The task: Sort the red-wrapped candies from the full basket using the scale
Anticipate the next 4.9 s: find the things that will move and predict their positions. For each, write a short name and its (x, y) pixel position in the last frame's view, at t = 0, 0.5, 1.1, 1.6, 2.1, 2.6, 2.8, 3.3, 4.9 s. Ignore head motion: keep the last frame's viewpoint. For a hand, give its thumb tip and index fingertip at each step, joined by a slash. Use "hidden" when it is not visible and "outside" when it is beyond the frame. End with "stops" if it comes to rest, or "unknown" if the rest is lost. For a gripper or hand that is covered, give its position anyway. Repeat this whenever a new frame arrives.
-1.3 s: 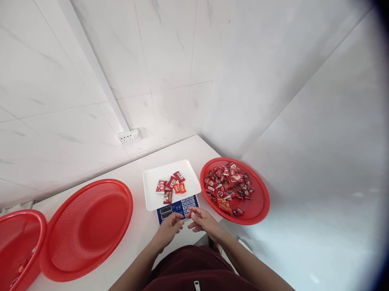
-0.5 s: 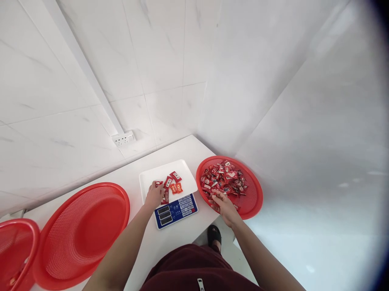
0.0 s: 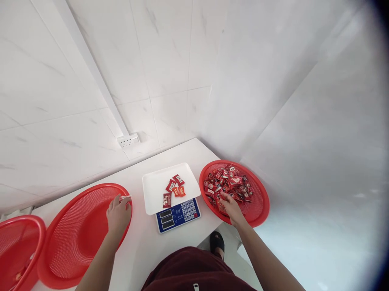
red and white KitKat-style candy: (125, 198) (120, 226) stops
dark red wrapped candy: (167, 200) (168, 198) (92, 234) stops
small red candy with white label: (171, 186) (171, 186) (171, 186) (167, 189) (110, 219) stops
orange wrapped candy: (176, 192) (176, 192) (176, 192) (176, 192) (176, 192) (176, 195) (163, 198) hidden hidden
orange wrapped candy: (182, 192) (182, 192) (182, 192) (182, 191) (183, 190) (185, 190) (181, 190) (163, 196) (87, 253)
left hand: (129, 201)/(132, 199) (170, 202)/(169, 194) (154, 202)/(156, 193) (164, 194)/(169, 194) (133, 212)/(136, 208) (176, 199)/(177, 195) (167, 198)/(166, 198) (127, 206)/(129, 201) (137, 204)/(133, 199)
right hand: (219, 198)/(219, 192) (188, 200)/(185, 191) (184, 202)/(181, 191) (186, 199)/(183, 200) (185, 194)/(182, 197) (188, 195)/(183, 196) (182, 197)/(178, 197) (164, 206)/(162, 205) unknown

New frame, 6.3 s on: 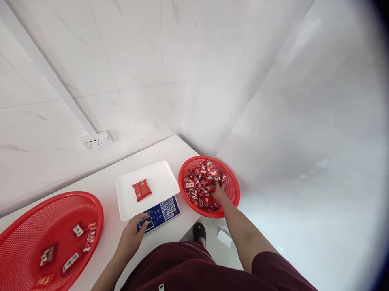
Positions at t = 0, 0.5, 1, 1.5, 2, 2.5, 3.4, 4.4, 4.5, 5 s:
handful of red wrapped candies: hidden (210, 186) (201, 191) (160, 203) (159, 193) (155, 192) stops
left hand: (146, 221)/(147, 216) (148, 219)/(150, 215) (159, 214)/(160, 211) (154, 204)/(155, 198) (137, 202)/(134, 197) (134, 206)/(131, 201) (131, 210)/(130, 208) (148, 229)/(149, 228) (149, 229)/(150, 228) (122, 250)/(128, 246)
right hand: (209, 193)/(215, 181) (206, 188)/(211, 183) (198, 187)/(195, 181) (160, 204)/(156, 193) (156, 191)/(156, 186) (156, 186)/(158, 181) (178, 195)/(178, 190) (200, 204)/(198, 198) (203, 200)/(201, 196) (205, 195)/(208, 192)

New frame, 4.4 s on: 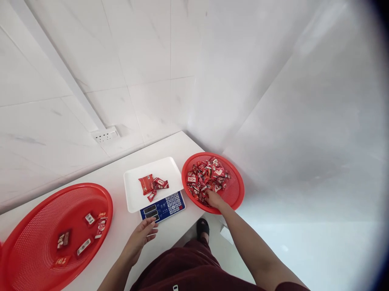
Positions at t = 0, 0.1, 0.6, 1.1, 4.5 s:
left hand: (155, 221)/(156, 220) (156, 221)/(157, 220) (131, 239)/(137, 236) (141, 235)/(144, 232) (88, 271)/(90, 282)
right hand: (206, 200)/(204, 194) (208, 196)/(206, 193) (211, 191)/(214, 189) (185, 197)/(187, 195) (164, 223)/(160, 217)

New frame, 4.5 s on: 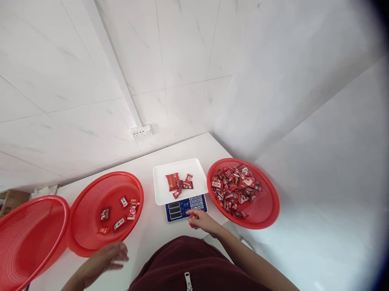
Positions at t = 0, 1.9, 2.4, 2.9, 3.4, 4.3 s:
red plastic mesh basket: (106, 213) (103, 188) (77, 203) (35, 228) stops
red plastic mesh basket: (29, 242) (29, 242) (29, 242) (78, 237) (112, 234) (122, 225)
small red and white candy: (177, 193) (177, 193) (177, 193) (177, 193) (177, 191) (145, 215)
small orange-red twist candy: (193, 216) (197, 215) (202, 217) (205, 217) (207, 219) hidden
left hand: (127, 245)/(128, 254) (97, 220)/(93, 216) unknown
right hand: (189, 222)/(185, 215) (192, 220)/(189, 214) (196, 221)/(193, 215) (200, 220)/(197, 214) (202, 221)/(198, 216) (191, 190)/(190, 182)

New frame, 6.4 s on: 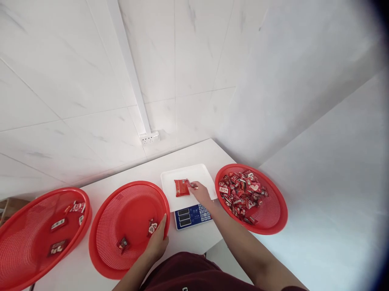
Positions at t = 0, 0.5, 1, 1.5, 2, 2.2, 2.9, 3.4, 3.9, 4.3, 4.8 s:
red plastic mesh basket: (129, 230) (129, 229) (128, 228) (126, 222) (129, 222) (132, 223) (133, 226) stops
large red square packet: (182, 188) (181, 186) (159, 205) (127, 209) stops
small orange-red twist candy: hidden hidden hidden (203, 216) (184, 184) stops
handful of red wrapped candies: hidden hidden hidden hidden hidden hidden (243, 205) (231, 208) (197, 214) (183, 207) (195, 214)
left hand: (164, 238)/(165, 215) (164, 239)/(165, 216) (163, 237)/(165, 214) (163, 232)/(162, 215) (165, 226)/(162, 212) (167, 224)/(162, 211) (168, 224)/(160, 210) (219, 215)/(212, 203) (197, 207)/(196, 207) (186, 203)/(185, 204) (194, 213)/(192, 212)
right hand: (189, 189)/(189, 185) (182, 191)/(184, 180) (166, 200)/(167, 192) (202, 215)/(204, 208) (218, 191)/(219, 182) (238, 202)/(244, 194) (239, 206)/(239, 198) (232, 215)/(229, 209) (197, 214)/(195, 208) (195, 196)/(197, 190) (198, 202)/(201, 206)

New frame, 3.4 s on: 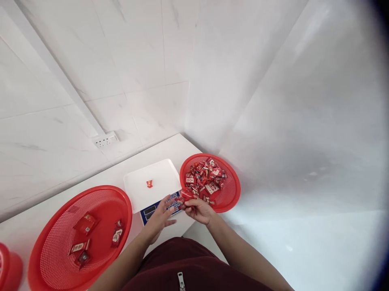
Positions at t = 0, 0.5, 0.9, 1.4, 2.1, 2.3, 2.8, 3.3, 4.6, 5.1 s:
handful of red wrapped candies: (185, 196) (155, 210) (144, 207) (158, 211) (162, 196) (162, 194) (157, 189) stops
small dark red candy: hidden hidden hidden hidden hidden hidden hidden hidden (194, 182) (173, 182)
left hand: (172, 206)/(171, 196) (154, 204)/(156, 204) (145, 202)/(146, 203) (154, 210)/(155, 210) (153, 197)/(146, 195) (158, 210)/(158, 209) (146, 197)/(143, 187) (153, 204)/(152, 192) (158, 223)/(160, 215) (152, 212)/(155, 205)
right hand: (185, 203)/(183, 198) (150, 210)/(152, 205) (154, 192)/(159, 187) (159, 198)/(163, 201) (167, 196)/(168, 193) (167, 195)/(168, 190) (166, 194)/(167, 185) (210, 200)/(208, 195) (191, 186)/(190, 181) (170, 185)/(173, 180)

